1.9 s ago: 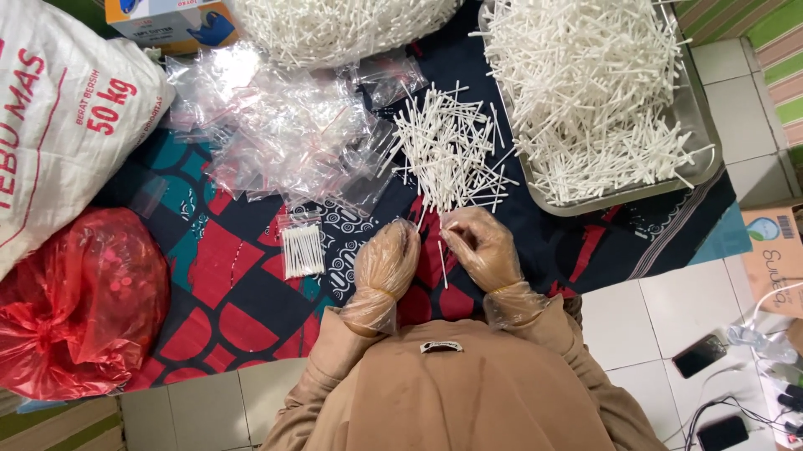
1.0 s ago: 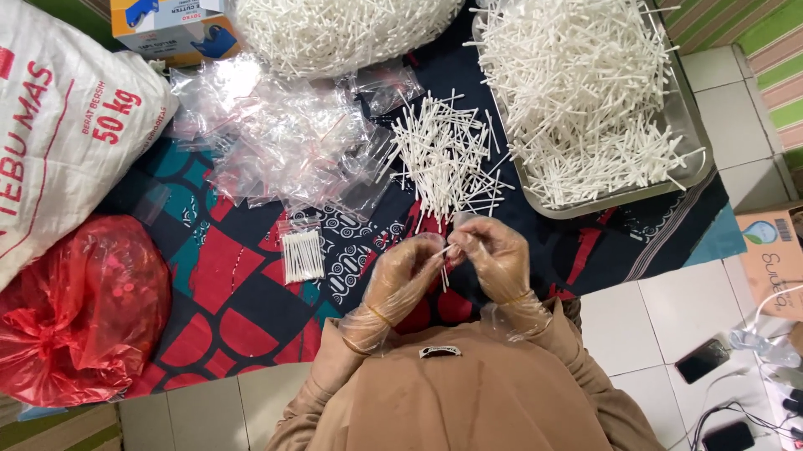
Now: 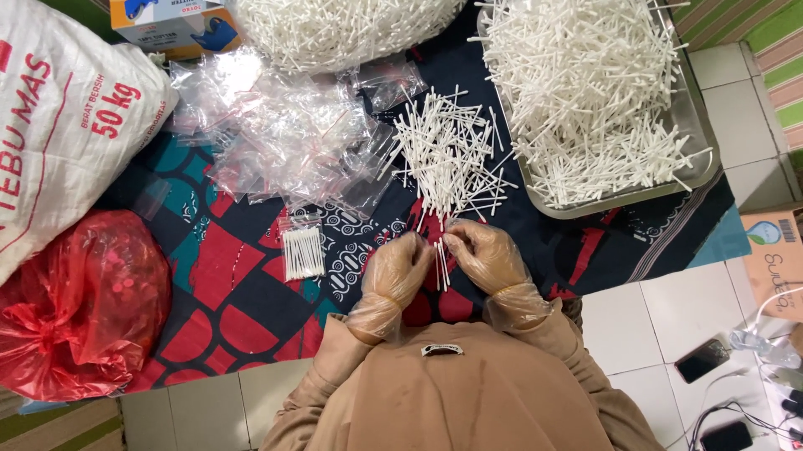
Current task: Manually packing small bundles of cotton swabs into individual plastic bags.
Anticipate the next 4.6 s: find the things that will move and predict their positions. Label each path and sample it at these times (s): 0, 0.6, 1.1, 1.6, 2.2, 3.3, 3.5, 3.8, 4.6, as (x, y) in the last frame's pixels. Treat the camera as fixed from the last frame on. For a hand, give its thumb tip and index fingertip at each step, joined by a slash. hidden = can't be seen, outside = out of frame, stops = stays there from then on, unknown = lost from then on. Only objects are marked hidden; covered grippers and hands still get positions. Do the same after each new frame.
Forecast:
white cotton swab: hidden (412, 225) (442, 252) (444, 247) hidden hidden hidden hidden hidden
left hand: (431, 251)/(420, 255) (398, 235)/(392, 243) (434, 264)/(432, 260) (442, 261)/(437, 258) (468, 218)/(459, 215) (445, 247)/(434, 248) (444, 245)/(431, 246) (458, 237)/(444, 236) (434, 253)/(417, 267)
right hand: (449, 240)/(448, 237) (439, 238)/(435, 225) (452, 227)/(444, 226) (446, 244)/(449, 238) (486, 219)/(502, 212) (451, 267)/(463, 275) (456, 254)/(462, 258) (483, 222)/(493, 220) (468, 229)/(475, 223)

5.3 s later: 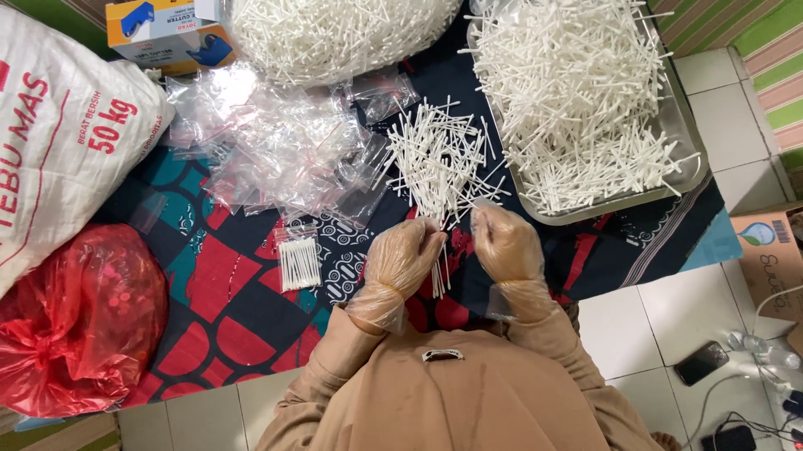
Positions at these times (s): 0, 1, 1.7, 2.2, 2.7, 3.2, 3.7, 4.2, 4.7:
left hand: (443, 235)/(430, 242) (430, 259)/(414, 271) (406, 181)/(393, 168) (406, 177)/(396, 177) (416, 174)/(416, 173) (436, 215)/(432, 217) (426, 250)/(414, 260) (430, 199)/(417, 197) (435, 207)/(423, 203)
right hand: (477, 216)/(475, 217) (454, 239)/(450, 233) (420, 164)/(429, 164) (427, 163)/(431, 161) (437, 170)/(438, 167) (436, 248)/(441, 243) (443, 224)/(442, 215) (437, 191)/(447, 190) (463, 185)/(466, 188)

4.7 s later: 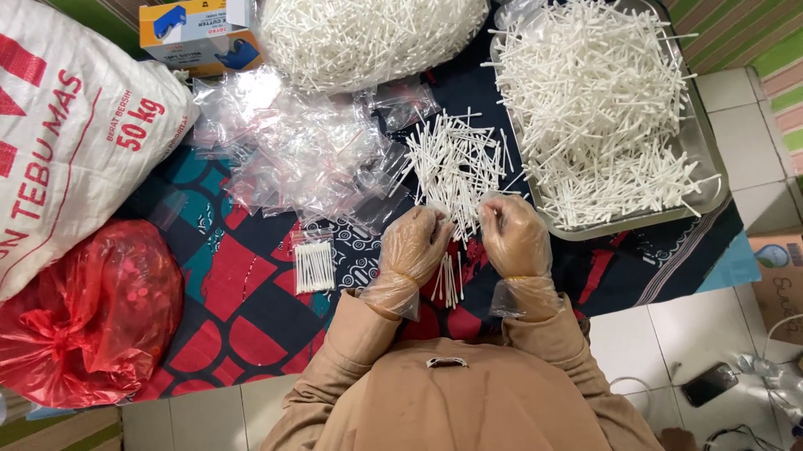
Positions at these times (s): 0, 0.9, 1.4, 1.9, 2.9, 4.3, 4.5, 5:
white cotton swab: hidden hidden hidden hidden hidden hidden (463, 241) (455, 256)
left hand: (452, 227)/(440, 222) (456, 222)/(454, 220) (440, 259)/(433, 268) (450, 270)/(433, 279) (463, 233)/(462, 235) (454, 243)/(441, 252) (466, 261)/(457, 264) (460, 263)/(459, 260)
right hand: (482, 207)/(484, 210) (472, 236)/(469, 232) (472, 262)/(471, 255) (466, 241)/(475, 235) (472, 249)/(477, 247) (465, 240)/(468, 225) (466, 242)/(465, 229) (472, 256)/(478, 256)

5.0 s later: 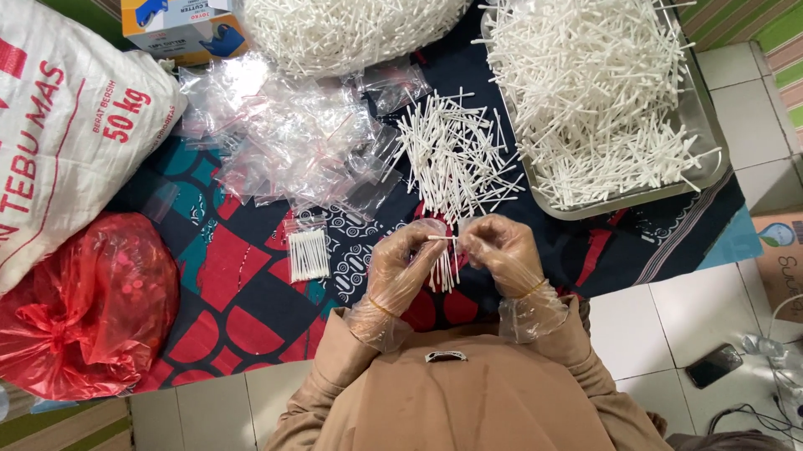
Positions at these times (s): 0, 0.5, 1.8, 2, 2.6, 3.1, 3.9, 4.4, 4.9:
white cotton swab: (443, 238) (434, 264) hidden hidden hidden hidden hidden hidden hidden
left hand: (446, 244)/(446, 241) (433, 250)/(429, 257) (439, 225)/(435, 230) (444, 240)/(438, 249) (447, 232)/(438, 231) (448, 181)/(441, 180) (446, 213)/(439, 215) (438, 240)/(434, 237) (451, 230)/(442, 229)
right hand: (462, 238)/(468, 238) (455, 251)/(455, 254) (452, 242)/(449, 235) (457, 234)/(458, 230) (459, 230)/(451, 227) (462, 203)/(466, 194) (455, 225)/(455, 211) (469, 236)/(472, 234) (464, 238)/(462, 233)

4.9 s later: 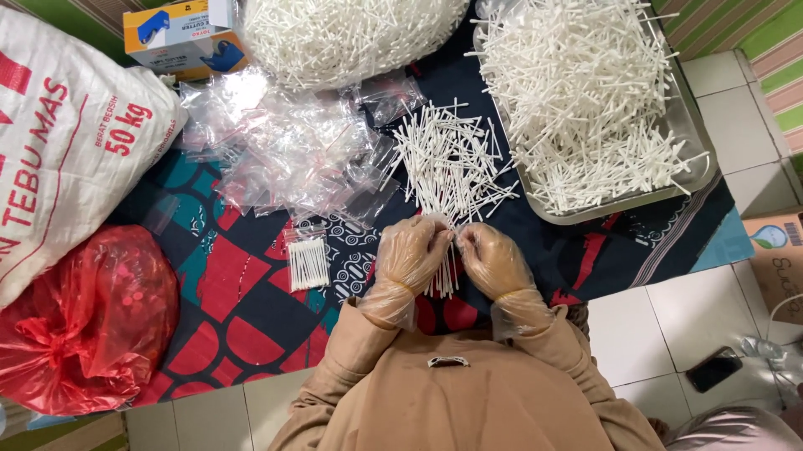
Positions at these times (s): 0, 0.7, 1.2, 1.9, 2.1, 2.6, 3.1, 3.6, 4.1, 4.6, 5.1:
left hand: (450, 236)/(441, 236) (426, 276)/(420, 280) (432, 251)/(419, 262) (433, 231)/(434, 242) (426, 253)/(417, 263) (441, 239)/(425, 243) (467, 221)/(455, 209) (475, 213)/(467, 203) (465, 207)/(459, 207) (449, 266)/(442, 264) (408, 251)/(402, 247)
right hand: (462, 244)/(461, 239) (464, 265)/(456, 264) (452, 235)/(456, 227) (449, 265)/(446, 263) (454, 266)/(453, 264) (473, 227)/(475, 223) (469, 212)/(481, 216) (483, 217)/(481, 215) (475, 219)/(474, 215) (464, 233)/(461, 227) (441, 241)/(439, 226)

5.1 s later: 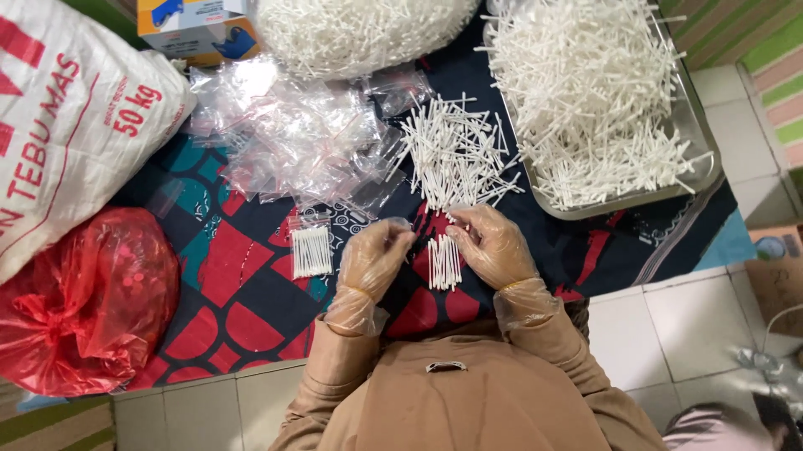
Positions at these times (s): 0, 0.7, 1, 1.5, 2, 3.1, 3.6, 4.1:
small clear zip bag: (375, 194) (361, 182) (357, 187) (356, 191) (381, 236) (425, 306) (425, 306) (423, 299)
left hand: (416, 239)/(409, 236) (365, 218)/(353, 208) (364, 211)/(356, 196) (365, 219)/(363, 207) (391, 269)/(359, 248) (431, 286)/(420, 264) (447, 295)/(438, 263) (437, 302)/(438, 271)
right hand: (449, 231)/(448, 215) (371, 216)/(365, 189) (370, 222)/(360, 198) (374, 206)/(370, 204) (419, 242)/(413, 241) (419, 336)/(419, 313) (417, 333)/(406, 310) (415, 326)/(414, 302)

